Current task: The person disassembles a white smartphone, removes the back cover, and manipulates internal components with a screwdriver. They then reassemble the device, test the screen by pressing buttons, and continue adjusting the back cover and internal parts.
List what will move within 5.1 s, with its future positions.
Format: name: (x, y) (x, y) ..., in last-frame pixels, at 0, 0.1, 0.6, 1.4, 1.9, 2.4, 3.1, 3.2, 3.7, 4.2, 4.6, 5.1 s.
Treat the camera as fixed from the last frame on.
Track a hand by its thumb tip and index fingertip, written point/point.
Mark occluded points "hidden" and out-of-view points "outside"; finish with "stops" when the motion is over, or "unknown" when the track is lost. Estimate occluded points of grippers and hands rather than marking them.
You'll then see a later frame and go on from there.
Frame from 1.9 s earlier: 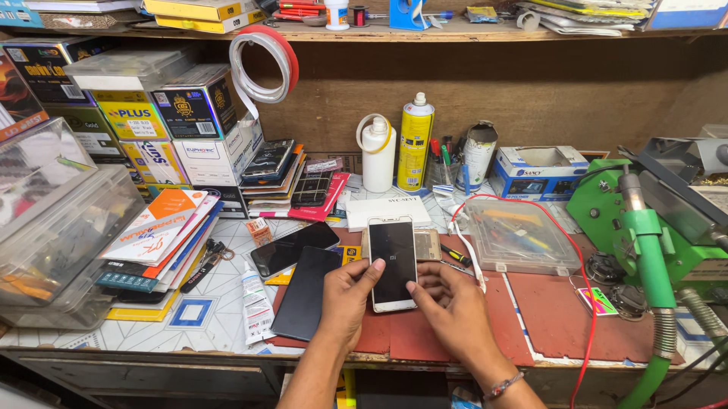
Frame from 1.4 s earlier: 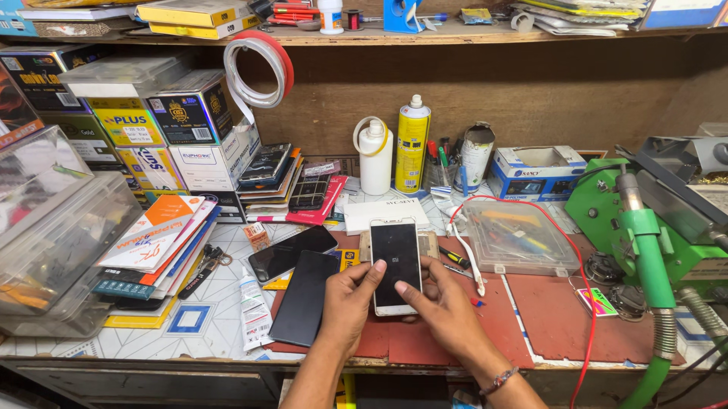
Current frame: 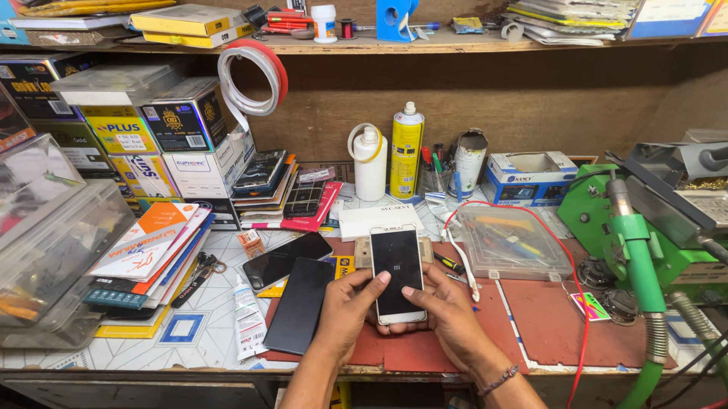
left hand: (385, 277)/(395, 280) (387, 280)/(395, 279) (384, 284)/(395, 285) (383, 282)/(394, 287) (384, 280)/(392, 288) (383, 280)/(394, 285) (374, 274)/(390, 280) (375, 274)/(392, 282) (375, 274)/(393, 285) (375, 273)/(394, 286) (377, 272)/(393, 286) (390, 301)/(391, 295)
right hand: (407, 288)/(401, 272) (408, 288)/(400, 271) (407, 290)/(401, 271) (406, 287)/(400, 273) (407, 287)/(400, 271) (412, 280)/(400, 272) (429, 271)/(405, 273) (429, 271)/(405, 273) (426, 271)/(403, 274) (427, 271)/(403, 274) (421, 271)/(402, 273) (433, 276)/(429, 285)

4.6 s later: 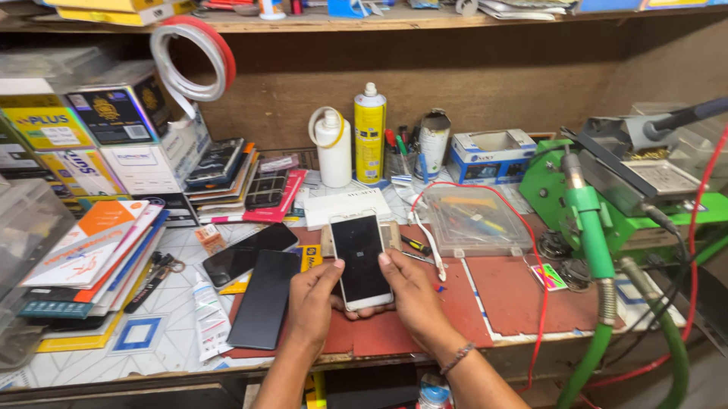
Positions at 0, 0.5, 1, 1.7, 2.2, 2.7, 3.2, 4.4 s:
white smartphone: (362, 260) (372, 264) (371, 265) (370, 264) (369, 270) stops
left hand: (338, 261)/(356, 274) (354, 289)/(354, 283) (360, 299)/(356, 288) (358, 300)/(354, 277) (347, 301)/(346, 274) (346, 301)/(345, 276) (346, 304)/(347, 277) (339, 300)/(345, 277)
right hand: (383, 257)/(365, 260) (396, 261)/(393, 270) (393, 255)/(392, 266) stops

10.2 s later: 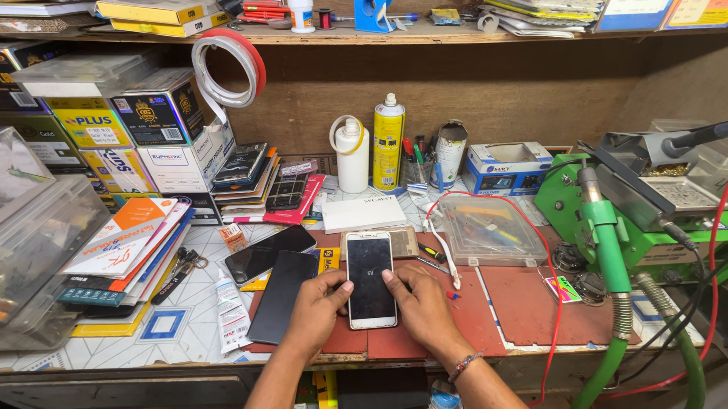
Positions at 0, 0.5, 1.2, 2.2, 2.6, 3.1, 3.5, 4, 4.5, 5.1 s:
left hand: (353, 283)/(360, 284) (352, 284)/(355, 285) (352, 284)/(351, 282) (352, 284)/(351, 288) (350, 283)/(348, 284) (348, 277)/(346, 287) (349, 271)/(347, 280) (343, 290)/(353, 268) (357, 288)/(351, 267) (349, 288)/(350, 274)
right hand: (386, 272)/(396, 293) (386, 272)/(394, 288) (384, 274)/(393, 282) (383, 276)/(391, 289) (383, 277)/(393, 287) (382, 277)/(391, 287) (383, 275)/(391, 289) (396, 265)/(394, 272) (397, 265)/(394, 282) (391, 273)/(385, 282)

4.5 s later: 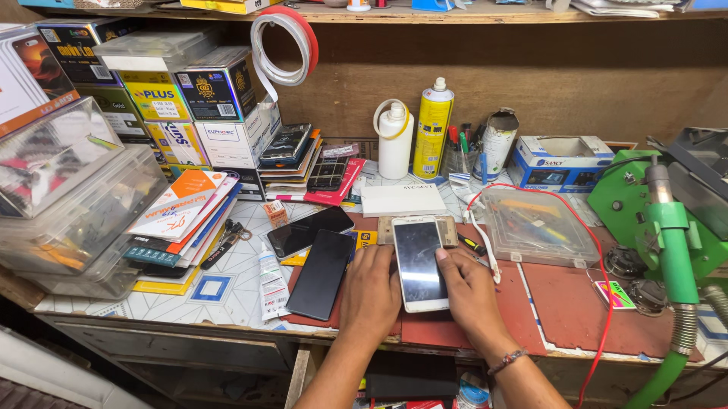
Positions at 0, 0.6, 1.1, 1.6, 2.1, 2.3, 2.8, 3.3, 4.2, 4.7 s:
left hand: (398, 272)/(393, 250) (390, 271)/(392, 257) (384, 276)/(398, 262) (383, 262)/(390, 253) (387, 263)/(388, 266) (391, 260)/(389, 266) (393, 263)/(388, 271) (394, 260)/(389, 272) stops
right hand: (441, 253)/(435, 270) (434, 260)/(426, 269) (434, 259)/(428, 271) (428, 269)/(422, 279) (433, 266)/(424, 278) (437, 263)/(428, 278) (428, 270)/(424, 279) (427, 272)/(424, 281) (426, 273)/(420, 282) (429, 270)/(421, 272)

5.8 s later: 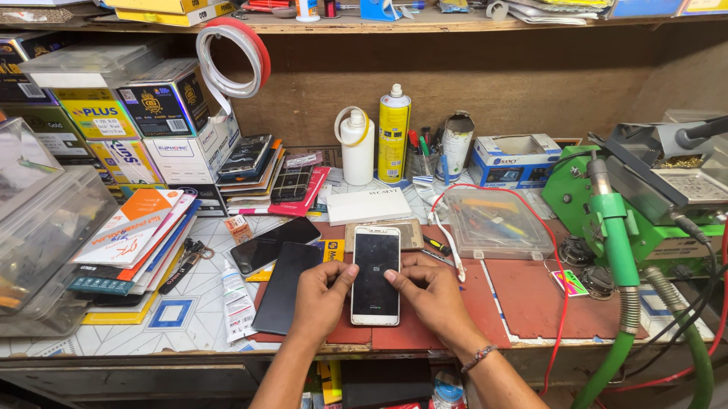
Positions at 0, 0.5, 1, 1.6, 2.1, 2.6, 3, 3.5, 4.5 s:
white smartphone: (375, 275) (377, 274) (388, 261) (379, 297) (386, 297) stops
yellow and black screwdriver: (436, 244) (436, 244) (436, 244) (436, 244) (436, 244) (445, 230) (429, 221) (448, 231) (447, 222)
gold phone back cover: (406, 235) (406, 235) (406, 235) (406, 235) (406, 235) (406, 235) (406, 235) (406, 235) (389, 238)
left hand: (356, 267)/(359, 277) (359, 269)/(361, 279) (345, 259)/(360, 266) (359, 268)/(363, 260) (361, 288)/(362, 264) (346, 275)/(357, 250) (340, 274)/(349, 244) (354, 252)/(357, 242) (352, 236)/(355, 223)
right hand: (388, 277)/(387, 285) (389, 271)/(391, 281) (404, 257)/(399, 259) (379, 320)/(383, 302) (429, 252)/(430, 241) (439, 236)/(452, 225) (424, 225)/(443, 202) (450, 226)/(474, 211) (433, 227)/(455, 205)

